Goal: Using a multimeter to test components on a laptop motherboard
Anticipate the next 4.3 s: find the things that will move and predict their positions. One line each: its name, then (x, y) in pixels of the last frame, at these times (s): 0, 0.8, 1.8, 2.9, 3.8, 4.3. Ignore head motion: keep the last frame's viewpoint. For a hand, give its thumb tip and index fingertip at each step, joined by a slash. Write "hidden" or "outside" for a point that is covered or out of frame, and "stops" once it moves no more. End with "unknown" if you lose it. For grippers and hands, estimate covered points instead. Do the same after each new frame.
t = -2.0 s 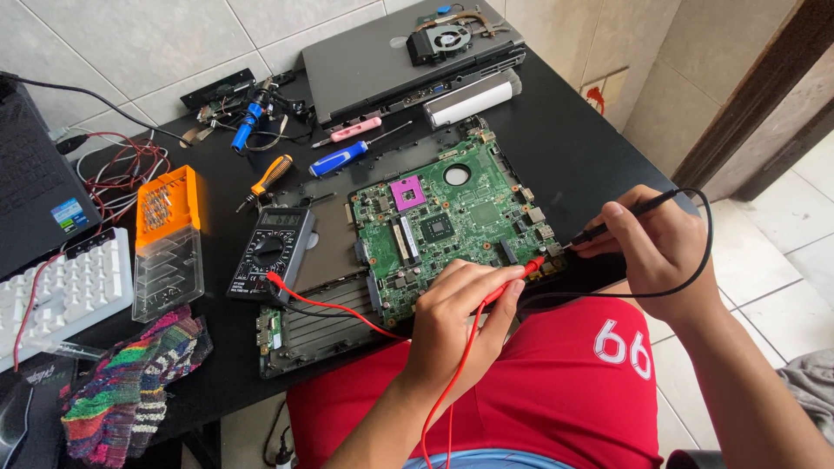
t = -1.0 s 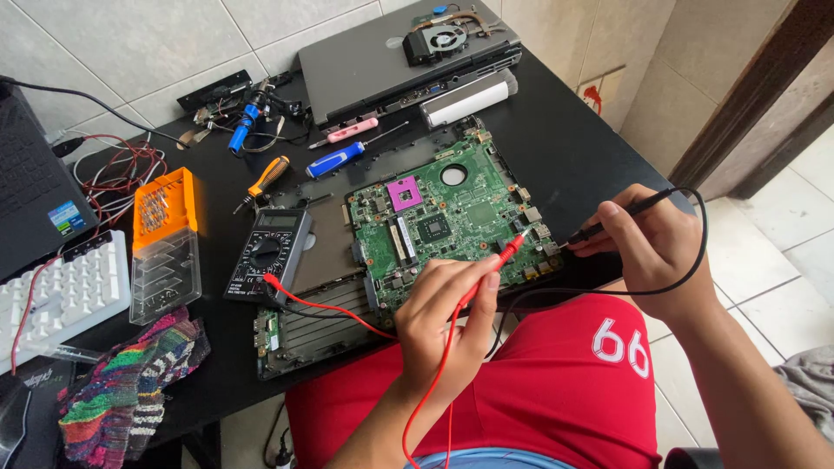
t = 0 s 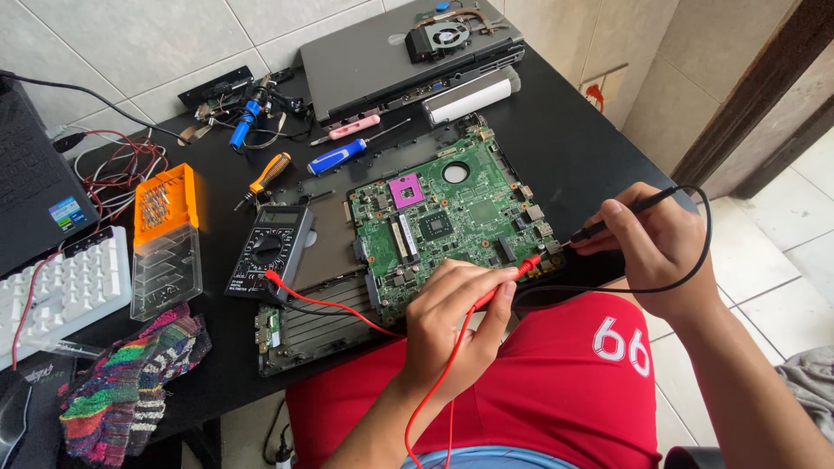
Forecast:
left hand: (509, 282)/(517, 274) (519, 283)/(521, 271) (527, 292)/(530, 271) (539, 295)/(539, 282) stops

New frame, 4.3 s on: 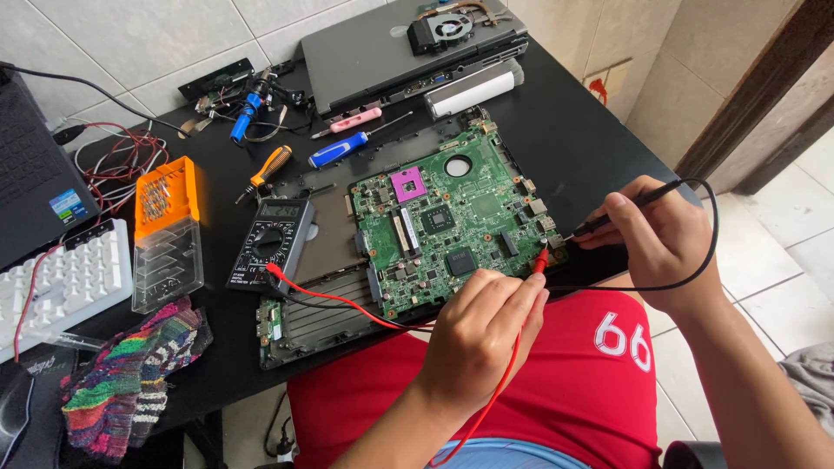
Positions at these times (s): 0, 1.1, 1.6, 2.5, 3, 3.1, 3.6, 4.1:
left hand: (542, 290)/(542, 275) (545, 293)/(539, 277) (534, 292)/(526, 275) (532, 306)/(532, 316) (521, 299)/(532, 316) (523, 298)/(533, 313) (526, 294)/(534, 310) (534, 298)/(539, 309)
right hand: (613, 195)/(601, 222) (637, 185)/(631, 204) (626, 190)/(611, 211) (640, 194)/(625, 214) (638, 193)/(624, 214) (638, 193)/(619, 216) stops

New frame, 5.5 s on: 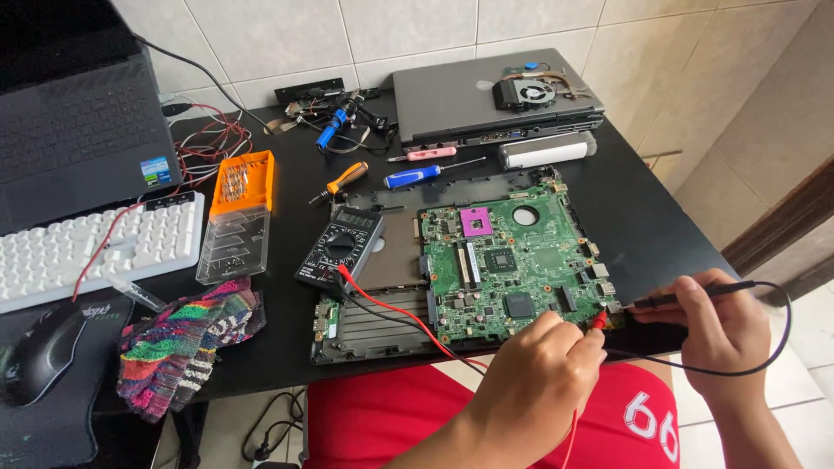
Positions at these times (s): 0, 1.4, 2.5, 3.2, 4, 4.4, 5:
red multimeter probe: (598, 322) (596, 321) (577, 293) (575, 294) (576, 298) (575, 287) (585, 304)
black multimeter probe: (682, 296) (682, 295) (658, 291) (654, 291) (654, 290) (653, 291) (678, 291)
left hand: (578, 347)/(584, 353) (596, 347)/(593, 331) (574, 313)/(578, 296) (572, 316)/(576, 299) (570, 316)/(576, 301) (572, 309)/(576, 292) (578, 320)/(584, 311)
right hand: (685, 279)/(663, 302) (688, 277)/(666, 299) (643, 285)/(634, 285) (642, 285)/(633, 287) (646, 284)/(634, 283) (642, 286)/(632, 284) (682, 275)/(658, 289)

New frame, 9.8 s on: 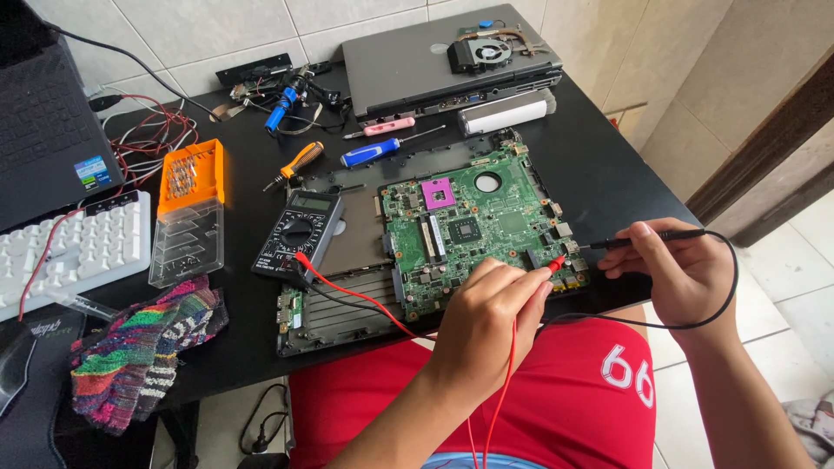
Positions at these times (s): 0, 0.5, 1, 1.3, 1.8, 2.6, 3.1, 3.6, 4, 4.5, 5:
red multimeter probe: (554, 266) (555, 266) (554, 266) (553, 265) (553, 265) (533, 251) (534, 251) (535, 250) (535, 250) (543, 238) (547, 240)
black multimeter probe: (637, 240) (637, 239) (637, 239) (638, 239) (637, 239) (623, 241) (621, 242) (621, 243) (621, 243) (624, 240) (637, 230)
left hand: (546, 285)/(551, 270) (546, 283)/(551, 271) (544, 286)/(550, 270) (545, 285)/(551, 270) (545, 287)/(550, 268) (528, 270)/(530, 258) (528, 272)/(532, 256) (530, 273)/(533, 255) (531, 274)/(534, 256) (540, 260)/(544, 241) (544, 261)/(546, 245)
right hand: (638, 224)/(619, 241) (637, 222)/(619, 240) (636, 222)/(618, 241) (636, 222)/(618, 241) (639, 223)/(619, 240) (612, 237)/(602, 236) (606, 237)/(596, 241) (606, 237)/(595, 239) (605, 237)/(595, 241) (610, 236)/(600, 237) (630, 220)/(617, 227)

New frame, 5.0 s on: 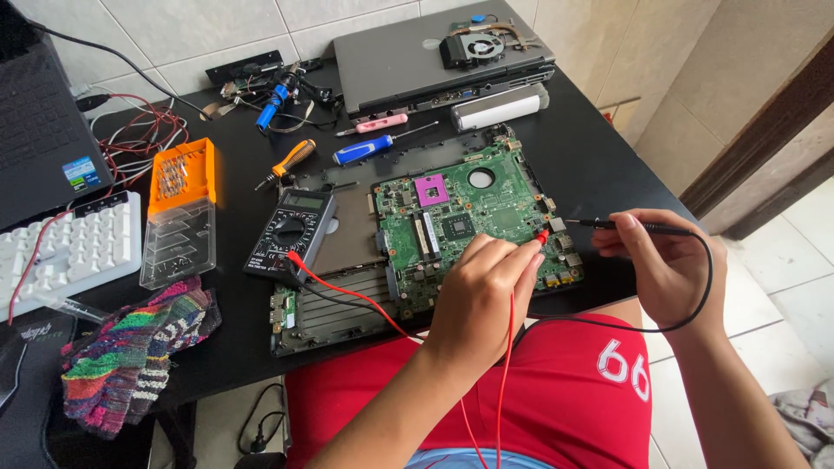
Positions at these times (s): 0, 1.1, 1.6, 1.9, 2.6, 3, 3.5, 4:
black multimeter probe: (631, 225) (619, 208) (612, 202) stops
right hand: (623, 216)/(611, 223) (610, 201)/(597, 208) (602, 197)/(623, 179) (603, 194)/(626, 181) stops

